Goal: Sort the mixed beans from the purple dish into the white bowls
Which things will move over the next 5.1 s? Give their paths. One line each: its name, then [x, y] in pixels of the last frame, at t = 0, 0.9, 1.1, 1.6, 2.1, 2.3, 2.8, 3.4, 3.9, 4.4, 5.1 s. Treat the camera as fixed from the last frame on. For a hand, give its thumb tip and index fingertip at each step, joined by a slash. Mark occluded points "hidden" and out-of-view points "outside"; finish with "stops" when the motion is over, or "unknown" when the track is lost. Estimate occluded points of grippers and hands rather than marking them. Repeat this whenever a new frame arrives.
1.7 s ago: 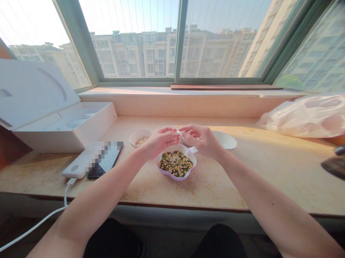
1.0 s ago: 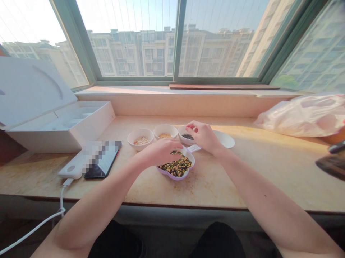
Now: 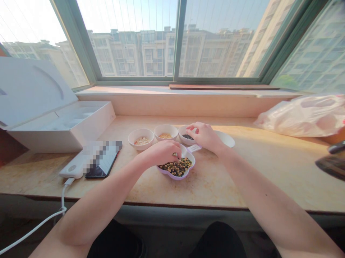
left hand: [178, 160]/[180, 162] [178, 139]/[177, 141] [173, 144]/[171, 147] [170, 144]/[174, 148] [173, 140]/[178, 142] [174, 142]/[178, 144] [171, 139]/[175, 143] [177, 137]/[182, 137] [168, 131]/[169, 134] [167, 132]/[166, 130] [166, 132]/[166, 131]
right hand: [187, 131]/[186, 131] [176, 136]/[179, 144] [185, 132]/[184, 135] [187, 137]/[182, 138] [175, 170]/[170, 163] [176, 164]/[175, 165] [175, 161]/[172, 164] [175, 136]/[177, 144] [170, 161]/[165, 155] [169, 167]/[167, 168] [172, 163]/[171, 164]

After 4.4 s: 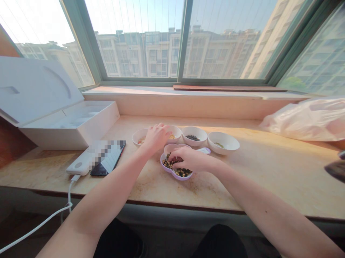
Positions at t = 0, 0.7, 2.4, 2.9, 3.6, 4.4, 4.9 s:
left hand: [170, 132]/[169, 131] [169, 133]/[170, 132] [169, 133]/[169, 134] [170, 134]/[171, 136] [171, 135]/[173, 138] [177, 162]/[186, 165] [176, 157]/[186, 164]
right hand: [172, 167]/[170, 168] [175, 163]/[174, 164] [178, 169]/[176, 167] [179, 163]/[176, 165] [176, 156]/[178, 160] [216, 142]/[221, 144] [214, 141]/[218, 143]

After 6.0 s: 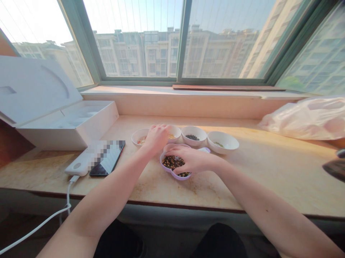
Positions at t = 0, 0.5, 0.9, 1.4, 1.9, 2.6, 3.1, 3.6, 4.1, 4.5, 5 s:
left hand: [167, 133]/[170, 133] [169, 134]/[172, 134] [170, 135]/[173, 136] [172, 135]/[179, 136] [181, 136]/[182, 137] [169, 132]/[169, 134] [170, 132]/[170, 134] [172, 135]/[176, 134] [180, 139]/[184, 140] [178, 137]/[180, 139] [167, 133]/[168, 137]
right hand: [173, 174]/[164, 161] [174, 163]/[171, 168] [176, 162]/[172, 166] [173, 149]/[175, 151] [178, 134]/[180, 142] [181, 173]/[175, 165] [182, 163]/[175, 167] [182, 158]/[175, 161] [179, 138]/[181, 131] [179, 137]/[179, 129] [174, 175]/[168, 161]

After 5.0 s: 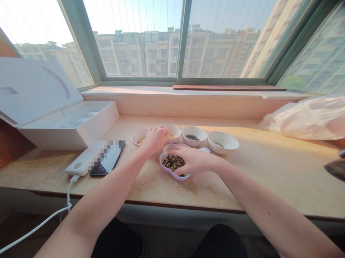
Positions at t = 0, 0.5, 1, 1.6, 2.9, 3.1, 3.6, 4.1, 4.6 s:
left hand: [166, 133]/[168, 137] [166, 133]/[169, 134] [168, 134]/[170, 133] [183, 165]/[186, 162] [180, 151]/[185, 155] [172, 139]/[177, 141] [167, 132]/[170, 129] [167, 134]/[171, 131] [171, 136]/[176, 138]
right hand: [174, 175]/[168, 161] [181, 164]/[173, 167] [176, 160]/[172, 163] [195, 132]/[189, 132] [189, 134]/[187, 134] [187, 136]/[182, 137] [172, 173]/[167, 164] [175, 163]/[172, 167] [174, 151]/[174, 153]

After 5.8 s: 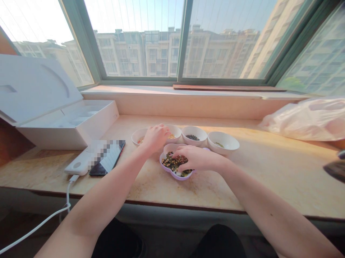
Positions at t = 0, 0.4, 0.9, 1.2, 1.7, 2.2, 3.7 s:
left hand: [168, 132]/[168, 135] [169, 133]/[170, 135] [169, 135]/[171, 136] [172, 137]/[173, 140] [181, 138]/[185, 139] [175, 135]/[176, 138] [170, 132]/[169, 134]
right hand: [178, 171]/[178, 166] [182, 163]/[175, 167] [182, 160]/[174, 164] [180, 157]/[174, 160] [180, 134]/[179, 129] [177, 140]/[173, 140] [171, 163]/[170, 168]

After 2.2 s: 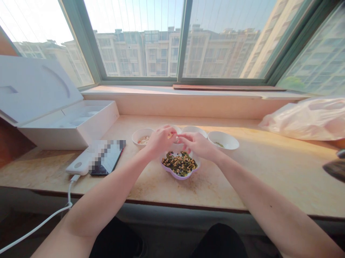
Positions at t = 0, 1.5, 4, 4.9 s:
left hand: [175, 135]/[176, 138] [170, 132]/[169, 134] [180, 163]/[185, 165] [168, 134]/[173, 133]
right hand: [177, 140]/[173, 140] [172, 163]/[170, 168] [215, 140]/[219, 141] [180, 156]/[175, 155]

